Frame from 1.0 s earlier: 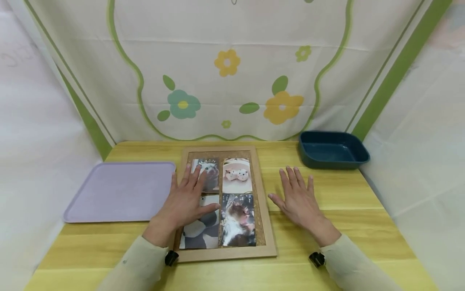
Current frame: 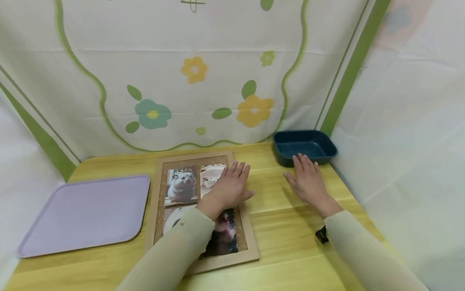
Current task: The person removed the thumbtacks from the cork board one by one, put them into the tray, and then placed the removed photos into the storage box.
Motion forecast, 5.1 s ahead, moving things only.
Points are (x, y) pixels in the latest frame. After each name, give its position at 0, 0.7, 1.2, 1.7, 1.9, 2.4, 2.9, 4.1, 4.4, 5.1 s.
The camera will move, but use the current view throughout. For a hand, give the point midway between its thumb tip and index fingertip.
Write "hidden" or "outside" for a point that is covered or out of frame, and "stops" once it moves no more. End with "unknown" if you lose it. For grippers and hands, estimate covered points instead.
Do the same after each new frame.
dark teal storage box: (304, 147) (304, 147) (303, 151) (295, 165) (292, 171) (292, 179) (288, 180) (307, 188) (304, 186) (298, 186)
left hand: (252, 179) (276, 178) unknown
right hand: (292, 166) (302, 161) (298, 167) (280, 182) (274, 187) (286, 184) (305, 168) (330, 189) (327, 185) (319, 183)

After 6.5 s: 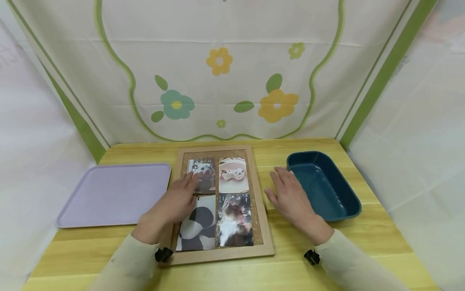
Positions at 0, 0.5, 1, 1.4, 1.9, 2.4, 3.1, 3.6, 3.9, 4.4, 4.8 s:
lavender tray: (117, 194) (117, 194) (117, 194) (117, 194) (117, 194) (117, 194) (117, 194) (117, 194) (107, 196) (110, 199) (113, 202)
left hand: (195, 185) (190, 193) (190, 196) unknown
right hand: (270, 183) (253, 197) (255, 197) (256, 197) (255, 197) (254, 199) (194, 196) (160, 210) (153, 212) (154, 218) (156, 222)

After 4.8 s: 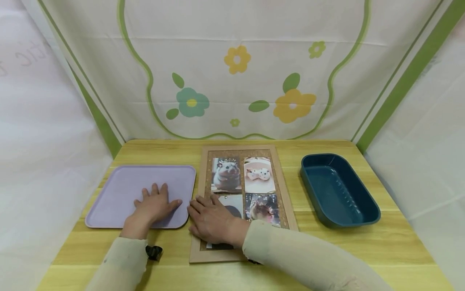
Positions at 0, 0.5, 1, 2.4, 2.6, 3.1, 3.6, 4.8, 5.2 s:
left hand: (169, 194) (172, 194) (196, 178) (224, 158) stops
right hand: (187, 218) (190, 216) (223, 200) (239, 192) (239, 193) unknown

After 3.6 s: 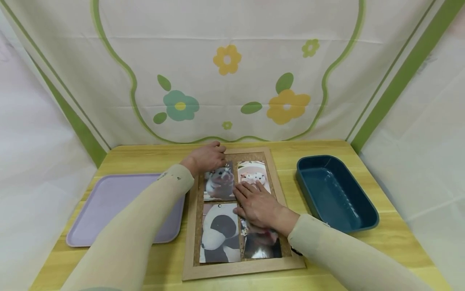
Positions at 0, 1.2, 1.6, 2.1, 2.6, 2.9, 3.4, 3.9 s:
right hand: (233, 201) (232, 200) (232, 200) (233, 200) (229, 188) stops

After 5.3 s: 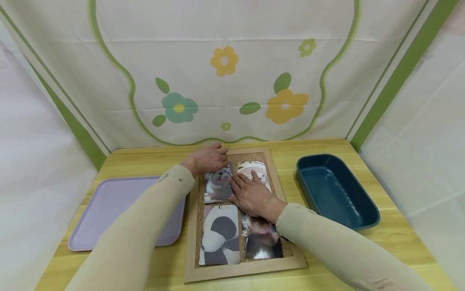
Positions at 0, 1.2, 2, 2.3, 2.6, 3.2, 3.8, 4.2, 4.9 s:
small metal thumbtack: (225, 164) (226, 164) (207, 166) (202, 167) (195, 172) (174, 187) (170, 196) (170, 197) hidden
left hand: (220, 163) (222, 160) (204, 164) (197, 166) (190, 171) (168, 188) (165, 197) stops

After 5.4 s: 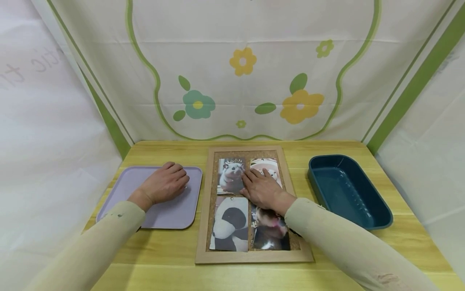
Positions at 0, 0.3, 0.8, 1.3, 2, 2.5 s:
left hand: (183, 183) (195, 175) (214, 174) (221, 176) (224, 181) unknown
right hand: (241, 183) (241, 183) (243, 183) (248, 179) (251, 151) (254, 142)

